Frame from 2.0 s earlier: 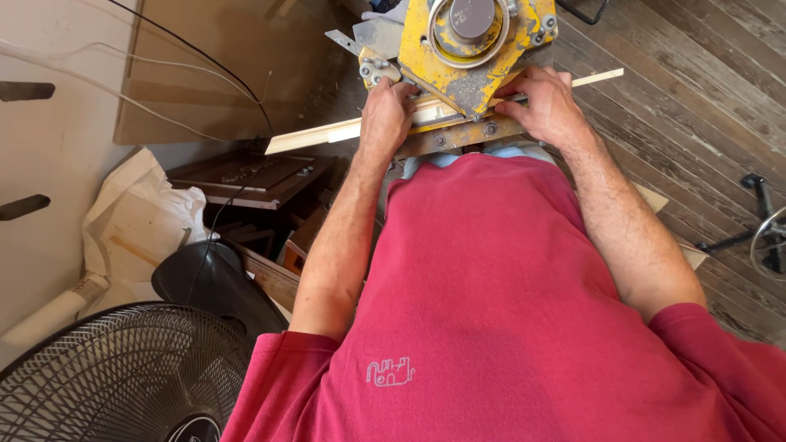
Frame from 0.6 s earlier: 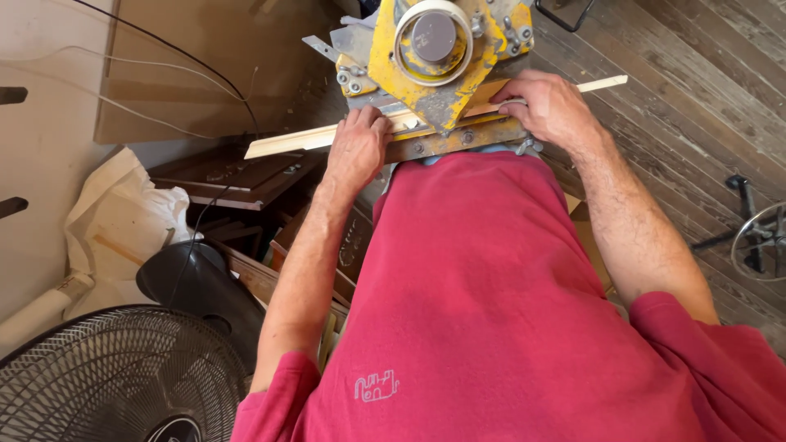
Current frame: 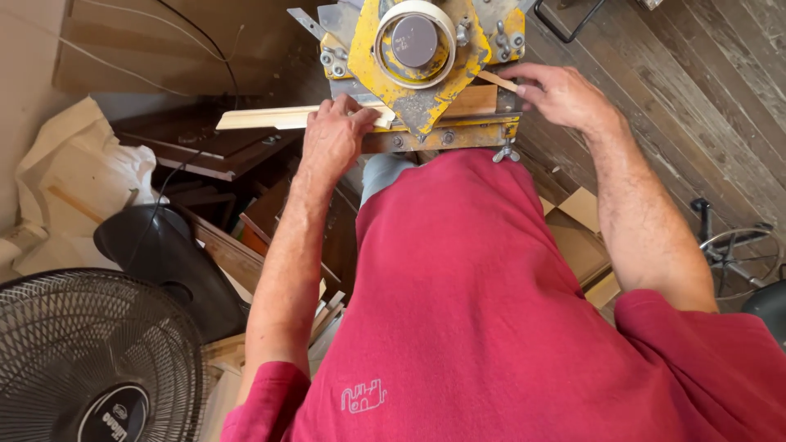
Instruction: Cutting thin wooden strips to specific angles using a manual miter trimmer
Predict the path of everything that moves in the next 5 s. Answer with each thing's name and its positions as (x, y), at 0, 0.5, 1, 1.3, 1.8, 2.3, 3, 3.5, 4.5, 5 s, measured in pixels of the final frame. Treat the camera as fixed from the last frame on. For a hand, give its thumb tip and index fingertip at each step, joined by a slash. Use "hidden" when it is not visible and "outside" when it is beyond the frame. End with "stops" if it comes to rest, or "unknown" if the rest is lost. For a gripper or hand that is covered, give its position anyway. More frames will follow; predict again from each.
short mitered wooden strip: (334, 120) (318, 129) (446, 168) (481, 140) (479, 132) (478, 135) stops
left hand: (369, 125)/(376, 114) (356, 124)/(364, 106) (474, 165)/(468, 154) (525, 127)/(499, 112) (525, 112)/(498, 107) (521, 115)/(498, 105) (521, 109)/(496, 107) (518, 109)/(495, 109) (516, 106)/(494, 105) (515, 108)/(493, 100)

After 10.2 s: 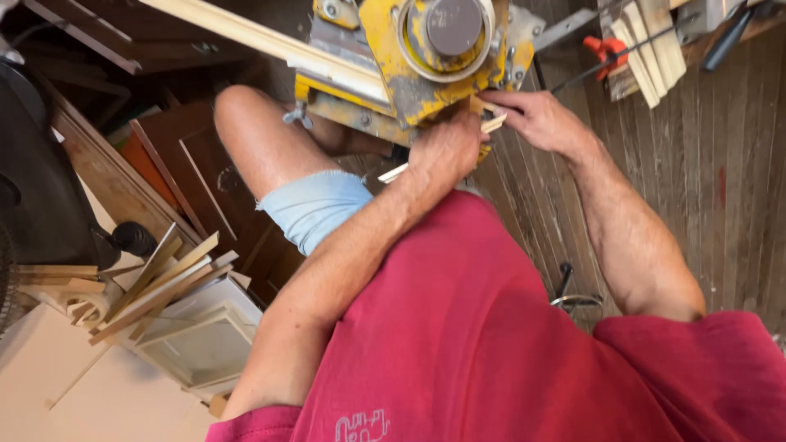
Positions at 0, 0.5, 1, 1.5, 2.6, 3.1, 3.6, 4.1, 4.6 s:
short mitered wooden strip: (442, 147) (443, 146) (443, 146) (443, 147) (441, 145) (441, 145) (439, 144) (438, 139) (422, 179)
left hand: (489, 133)/(468, 128) (490, 134)/(469, 128) (489, 134)/(469, 128) (490, 134)/(469, 129) (482, 133)/(470, 119) (484, 131)/(466, 130) (484, 131)/(463, 124) (477, 134)/(467, 118) (466, 174)/(445, 166)
right hand: (495, 108)/(481, 92) (497, 108)/(482, 93) (496, 108)/(481, 94) (495, 109)/(481, 92) (497, 107)/(480, 90) (495, 105)/(477, 89) (497, 107)/(479, 88) (497, 107)/(482, 92) (519, 123)/(497, 102)

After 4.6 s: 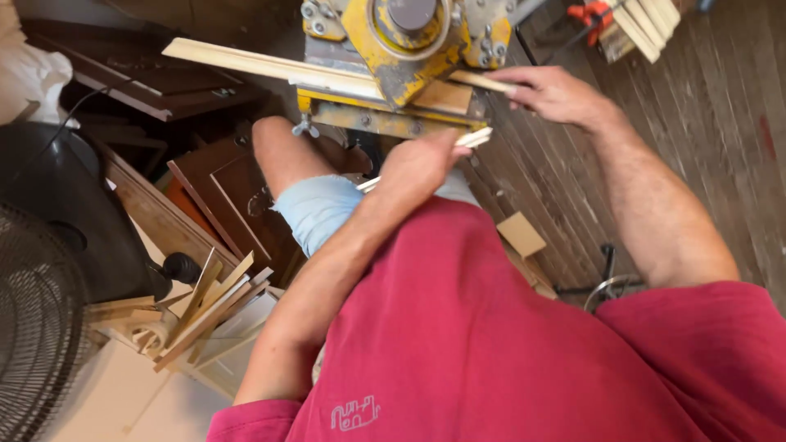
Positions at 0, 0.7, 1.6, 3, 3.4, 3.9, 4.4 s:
short mitered wooden strip: (425, 161) (385, 174) (474, 179) (586, 106) (589, 108) (563, 117) (609, 154)
short mitered wooden strip: (489, 83) (419, 170) (489, 163) (588, 94) (591, 97) (567, 106) (613, 149)
bundle of pale wooden strips: (646, 22) hidden hidden (615, 4) (603, 14) (608, 62) (660, 164)
left hand: (465, 149)/(445, 145) (396, 146)/(408, 140) (507, 152)/(507, 142) (593, 69)/(585, 77) (596, 70)/(590, 80) (573, 76)/(566, 80) (644, 99)/(632, 110)
right hand: (510, 93)/(486, 78) (417, 182)/(433, 153) (485, 173)/(511, 151) (609, 42)/outside (600, 48)/(645, 15) (616, 95)/(620, 87) (662, 202)/(649, 190)

